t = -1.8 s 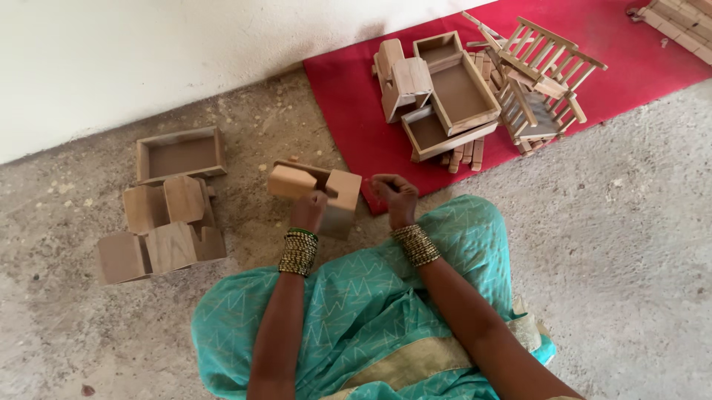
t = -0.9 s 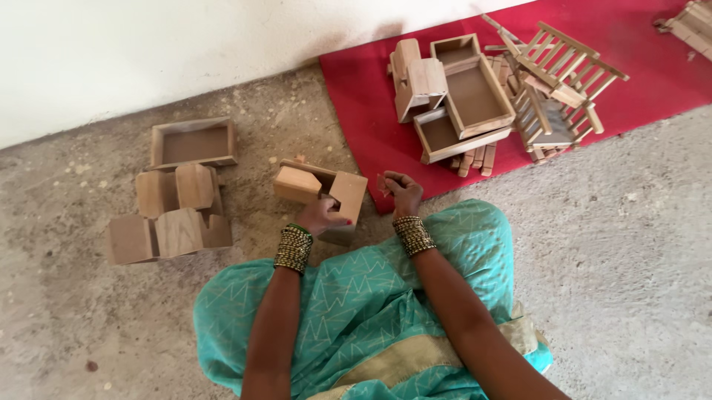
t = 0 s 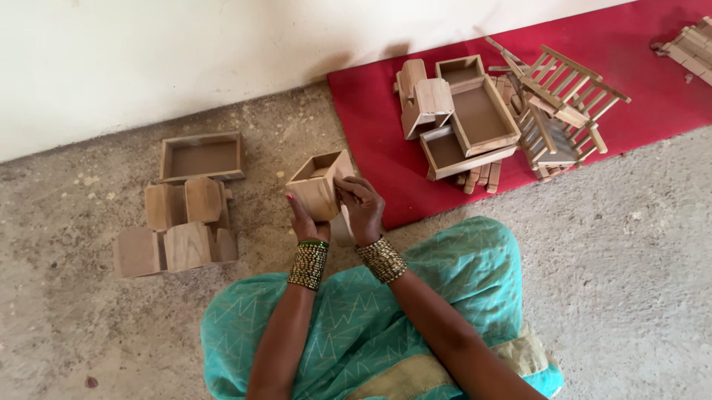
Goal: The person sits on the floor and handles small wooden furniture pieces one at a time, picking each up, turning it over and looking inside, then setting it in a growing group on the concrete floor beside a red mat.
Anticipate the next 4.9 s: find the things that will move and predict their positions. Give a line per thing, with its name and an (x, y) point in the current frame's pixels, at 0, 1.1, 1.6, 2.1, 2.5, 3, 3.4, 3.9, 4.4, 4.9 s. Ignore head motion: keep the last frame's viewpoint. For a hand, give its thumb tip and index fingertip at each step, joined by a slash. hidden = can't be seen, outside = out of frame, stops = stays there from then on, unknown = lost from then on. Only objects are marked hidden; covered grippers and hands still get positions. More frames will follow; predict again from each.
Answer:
wooden toy truck cab: (323, 187) (345, 219) (343, 203) (342, 207) (340, 209) (352, 216) (350, 216) (360, 190) (343, 182) (249, 199)
left hand: (284, 191)/(304, 182) (342, 188)/(340, 187) (373, 227)/(360, 207) (363, 234)/(324, 201) (370, 235)/(358, 213) (388, 242)/(382, 230) (386, 240)/(379, 229) (359, 216)/(345, 198) (352, 205)/(337, 189) (276, 217)/(254, 200)
right hand: (342, 191)/(340, 181) (404, 174)/(401, 167) (379, 174)/(375, 167) (344, 204)/(338, 198) (350, 180)/(342, 177) (365, 193)/(357, 193) (361, 195)/(357, 194) (387, 159)/(384, 151) (380, 175)/(375, 171) (384, 170)/(382, 165)

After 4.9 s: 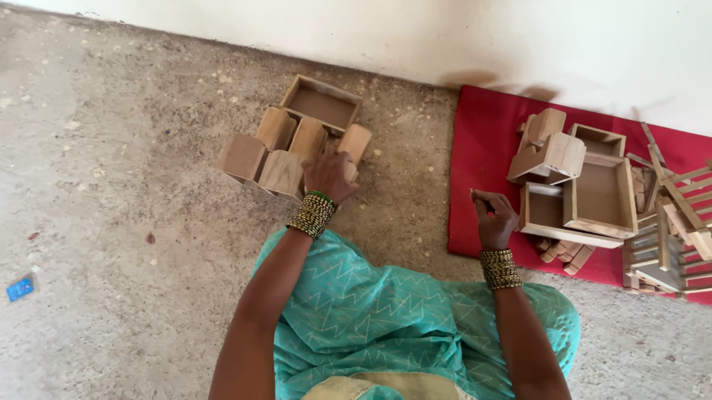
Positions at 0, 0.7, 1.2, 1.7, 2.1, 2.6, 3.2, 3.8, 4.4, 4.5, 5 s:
wooden toy truck cab: (345, 159) (339, 165) (339, 176) (343, 177) (342, 173) (304, 155) (306, 160) (301, 160) (297, 154) stops
wooden toy truck cab with brown roof: (257, 146) (257, 146) (259, 143) (261, 146) (259, 147) (221, 135) (223, 139) (228, 131) (213, 126) stops
wooden toy truck cab with grey grained roof: (294, 159) (294, 159) (294, 159) (296, 162) (294, 159) (257, 143) (255, 144) (257, 137) stops
left hand: (357, 187)/(347, 162) (351, 193)/(338, 171) (269, 205)/(273, 146) (272, 189)/(278, 147) (273, 182)/(277, 145) (247, 181)/(251, 128) (241, 176)/(218, 118) (212, 153)/(229, 120) (249, 146)/(245, 104) (284, 162)/(278, 114) (391, 235)/(391, 207)
right hand: (476, 197)/(477, 191) (481, 200)/(481, 194) (372, 215)/(370, 196) (347, 204)/(348, 189) (349, 199)/(349, 182) (313, 185)/(309, 166) (312, 193)/(312, 187) (311, 194)/(307, 184) (374, 183)/(375, 190) (417, 182)/(417, 187) (544, 191)/(564, 186)

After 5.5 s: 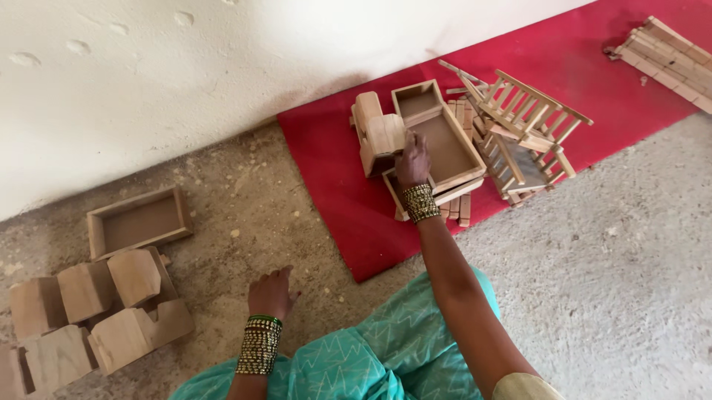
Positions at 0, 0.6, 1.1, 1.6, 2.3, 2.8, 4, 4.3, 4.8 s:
wooden toy truck cab: (378, 133) (315, 208) (311, 225) (314, 224) (316, 221) (314, 220) (309, 223) (310, 219) (288, 235)
left hand: (300, 293)/(287, 267) (314, 271)/(280, 235) (316, 262)/(287, 229) (319, 256)/(300, 231) (317, 254)/(306, 236) (316, 256)/(303, 238) (319, 266)/(283, 223) (319, 250)/(308, 206) (294, 282)/(258, 247)
right hand: (404, 145)/(408, 123) (338, 225)/(342, 207) (347, 230)/(336, 212) (321, 260)/(309, 244) (320, 243)/(311, 238) (331, 241)/(323, 236) (340, 239)/(335, 231) (337, 239)/(334, 234) (320, 244)/(313, 239)

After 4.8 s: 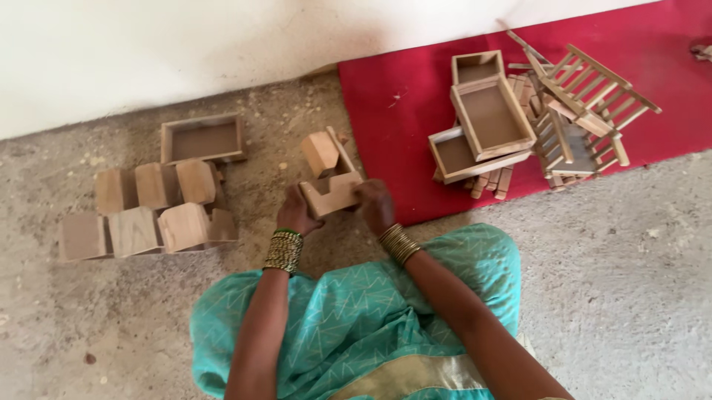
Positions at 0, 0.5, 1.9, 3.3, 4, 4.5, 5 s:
wooden toy truck cab: (330, 176) (331, 177) (340, 169) (335, 170) (354, 181) stops
left hand: (327, 222)/(300, 183) (330, 222)/(300, 182) (333, 208)/(313, 174) (337, 182)/(291, 165) (361, 213)/(375, 196) (361, 215)/(374, 199) (357, 210)/(367, 188)
right hand: (358, 189)/(352, 184) (363, 193)/(349, 170) (368, 203)/(353, 182) (371, 193)/(368, 186) (374, 182)/(375, 171) (381, 178)/(379, 170) (395, 173)/(392, 168)

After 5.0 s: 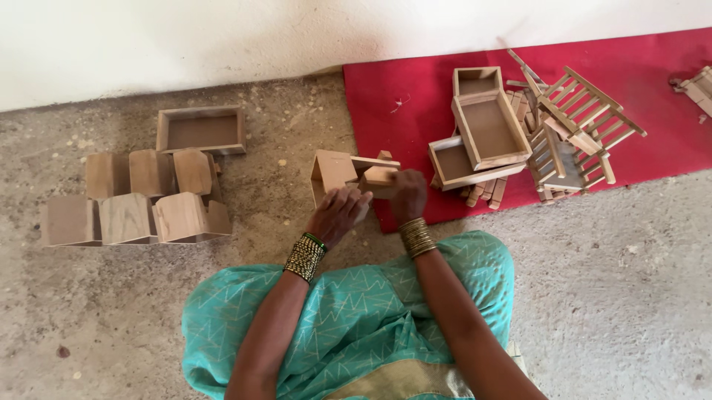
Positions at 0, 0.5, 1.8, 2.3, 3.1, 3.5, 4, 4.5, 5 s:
wooden toy truck cab: (350, 181) (365, 197) (331, 180) (226, 194) (227, 185) (223, 190) stops
shallow rectangular wooden tray: (492, 130) (492, 130) (492, 130) (492, 130) (492, 130) (492, 130) (486, 127) (351, 154) (359, 179)
left hand: (355, 211)/(367, 190) (355, 220)/(343, 178) (338, 187)/(305, 169) (249, 195)/(202, 194) (250, 188)/(191, 179) (258, 187)/(221, 166) (299, 192)/(276, 161) (334, 183)/(339, 169) (342, 182)/(343, 191)
right hand: (394, 177)/(391, 172) (370, 196)/(363, 186) (410, 169)/(409, 166) (409, 171)/(409, 166) (417, 171)/(413, 159) (511, 158)/(503, 151) (465, 153)/(472, 151) (391, 182)/(386, 181) (399, 180)/(398, 163)

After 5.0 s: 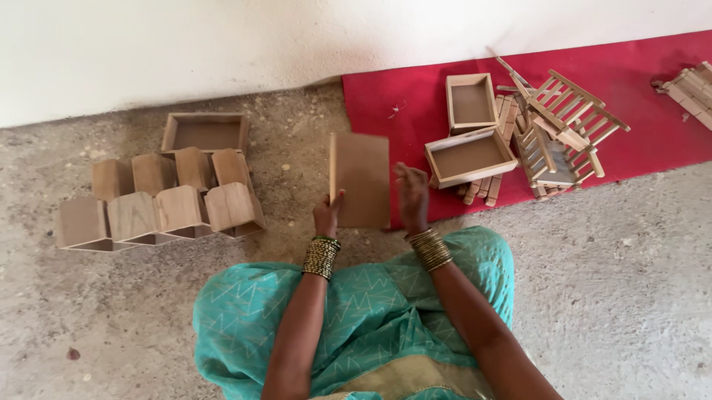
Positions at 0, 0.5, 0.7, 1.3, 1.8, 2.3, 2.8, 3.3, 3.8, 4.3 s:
shallow rectangular wooden tray: (359, 180) (367, 193) (370, 196) (379, 188) (384, 184) (378, 182) (367, 188) (370, 187) (389, 196) (370, 202)
left hand: (344, 183)/(344, 193) (344, 189)/(355, 201) (348, 190)/(356, 203) (352, 191)/(360, 201) (352, 189)/(360, 196) (350, 187)/(351, 199) (327, 188)/(345, 189) (335, 189)/(341, 185) (370, 206)/(364, 204) (346, 191)/(352, 212)
right hand: (398, 179)/(396, 163) (359, 218)/(357, 210) (367, 193)/(365, 190) (404, 164)/(405, 161) (414, 164)/(416, 162) (400, 171)/(401, 165) (363, 212)/(356, 205) (369, 198)/(367, 198) (425, 160)/(420, 152) (382, 178)/(378, 179)

